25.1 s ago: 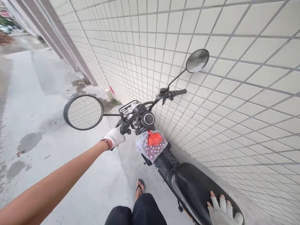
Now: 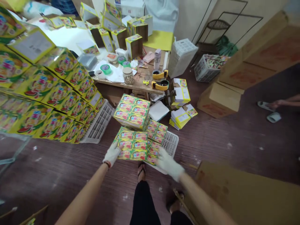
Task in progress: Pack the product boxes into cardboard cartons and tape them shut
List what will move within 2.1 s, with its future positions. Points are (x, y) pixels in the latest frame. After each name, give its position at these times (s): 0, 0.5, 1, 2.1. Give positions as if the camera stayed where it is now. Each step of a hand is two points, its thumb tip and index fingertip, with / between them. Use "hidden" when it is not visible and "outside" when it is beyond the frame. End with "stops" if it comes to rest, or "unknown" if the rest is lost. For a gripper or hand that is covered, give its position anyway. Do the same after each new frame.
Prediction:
yellow printed product box with white base: (133, 145) (146, 166) hidden (279, 211)
left hand: (123, 145)/(119, 142) (131, 168)/(135, 164) outside outside/(259, 204)
right hand: (149, 157)/(151, 146) (172, 178)/(167, 156) unknown

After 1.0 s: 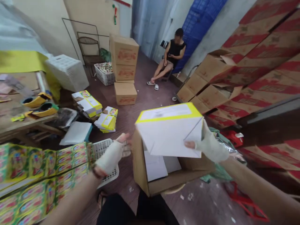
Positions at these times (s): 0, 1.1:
yellow printed product box with white base: (170, 130) (154, 140)
left hand: (127, 137)/(130, 138) (147, 155)/(138, 149)
right hand: (189, 139)/(196, 115) (160, 138)/(159, 139)

